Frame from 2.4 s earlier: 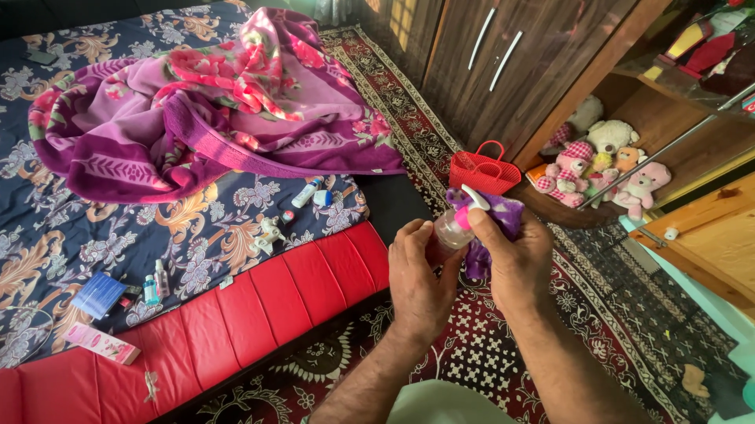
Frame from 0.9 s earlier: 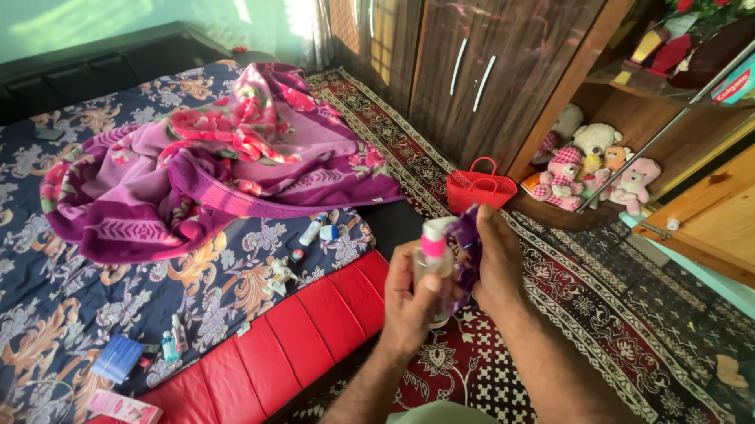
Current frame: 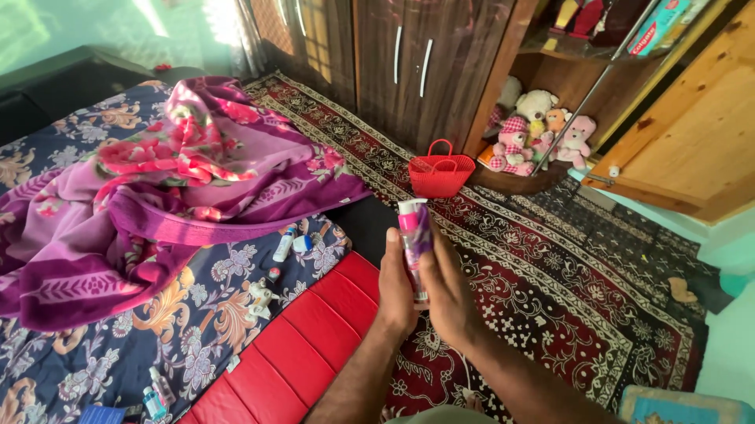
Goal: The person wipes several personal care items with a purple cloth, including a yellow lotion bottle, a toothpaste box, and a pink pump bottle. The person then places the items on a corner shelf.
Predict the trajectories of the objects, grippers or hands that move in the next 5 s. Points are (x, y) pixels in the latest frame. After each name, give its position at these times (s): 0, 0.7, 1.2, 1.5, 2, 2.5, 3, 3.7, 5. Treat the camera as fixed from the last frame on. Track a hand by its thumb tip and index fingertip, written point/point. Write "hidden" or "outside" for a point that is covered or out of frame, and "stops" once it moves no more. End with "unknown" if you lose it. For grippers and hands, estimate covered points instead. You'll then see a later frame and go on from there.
clear bottle with pink pump: (414, 249) (419, 238) (442, 236) (441, 239) (439, 243) (437, 246) (405, 255) (433, 245) (465, 282)
purple patterned cloth: (420, 241) (434, 301) (451, 330) (456, 325) (455, 297) (455, 294) (454, 289) (440, 262) (493, 267)
left hand: (389, 233)/(430, 253) (387, 227)/(432, 226) (428, 251)/(436, 203) (444, 256)/(434, 206) (424, 250)/(442, 223) (425, 253)/(438, 221) (386, 237)/(428, 229) (405, 239)/(451, 239) (427, 271)/(466, 267)
right hand: (435, 256)/(420, 223) (427, 271)/(424, 241) (481, 248)/(437, 263) (477, 248)/(446, 263) (447, 279)/(445, 257) (451, 281)/(446, 257) (466, 261)/(461, 284) (457, 267)/(445, 229) (520, 276)/(466, 251)

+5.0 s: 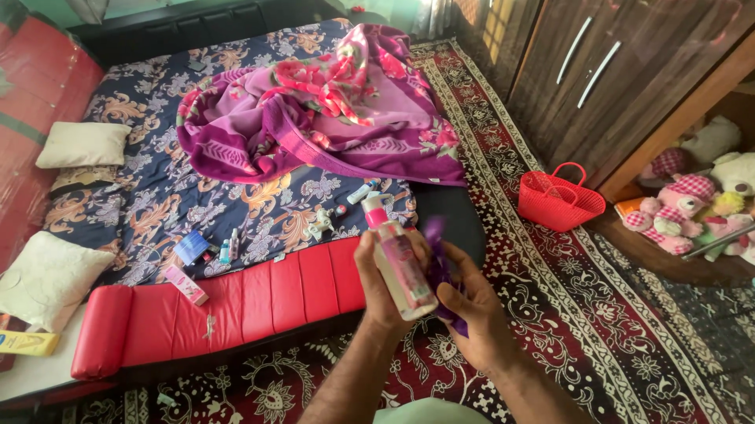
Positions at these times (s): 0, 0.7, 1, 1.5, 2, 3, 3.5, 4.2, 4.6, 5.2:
clear bottle with pink pump: (399, 266) (413, 255) (424, 266) (437, 286) (415, 251) (458, 299) (446, 279) (462, 276) (453, 270) (422, 280)
purple patterned cloth: (442, 273) (435, 270) (456, 278) (454, 342) (444, 308) (442, 251) (466, 262) (452, 309) (485, 281) (444, 262)
left hand: (364, 234)/(414, 256) (398, 243)/(435, 228) (444, 270)/(453, 234) (429, 263)/(474, 255) (432, 247)/(432, 239) (424, 259)/(473, 293) (415, 257)/(459, 281) (399, 268)/(468, 252) (405, 272)/(459, 246) (407, 258)/(431, 256)
right hand: (450, 290)/(436, 249) (442, 308)/(440, 265) (446, 274)/(427, 266) (457, 311)/(421, 317) (442, 287)/(425, 300) (480, 250)/(447, 257) (453, 269)/(448, 256) (462, 328)/(452, 290) (490, 306)/(482, 272) (465, 278)/(438, 257)

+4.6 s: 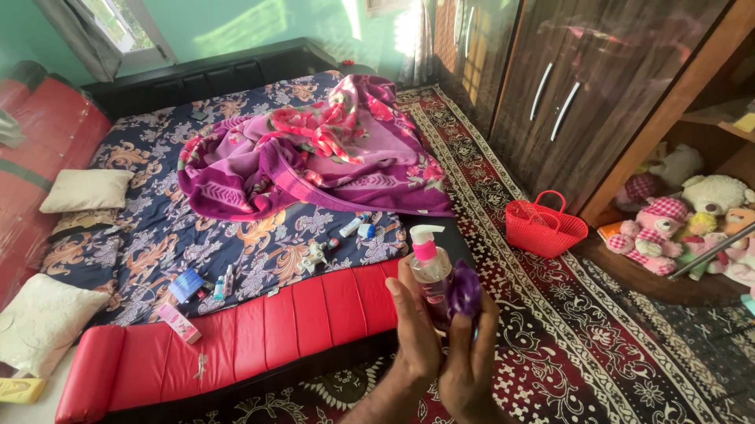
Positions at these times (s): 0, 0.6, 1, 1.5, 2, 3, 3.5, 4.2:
clear bottle with pink pump: (433, 280) (406, 294) (376, 322) (308, 335) (223, 383) (203, 379) (205, 372) (283, 374)
purple patterned cloth: (464, 291) (425, 275) (392, 324) (342, 400) outside outside outside (278, 407)
left hand: (387, 281)/(437, 259) (390, 273)/(414, 271) (341, 298)/(384, 297) (274, 309)/(322, 304) (167, 361)/(224, 361) (148, 359)/(215, 355) (215, 391)/(233, 366) (276, 376)/(313, 360)
right hand: (469, 313)/(461, 283) (444, 288)/(420, 271) (408, 315)/(388, 340) (344, 359)/(321, 325) outside/(247, 421) outside outside (296, 377)/(297, 334)

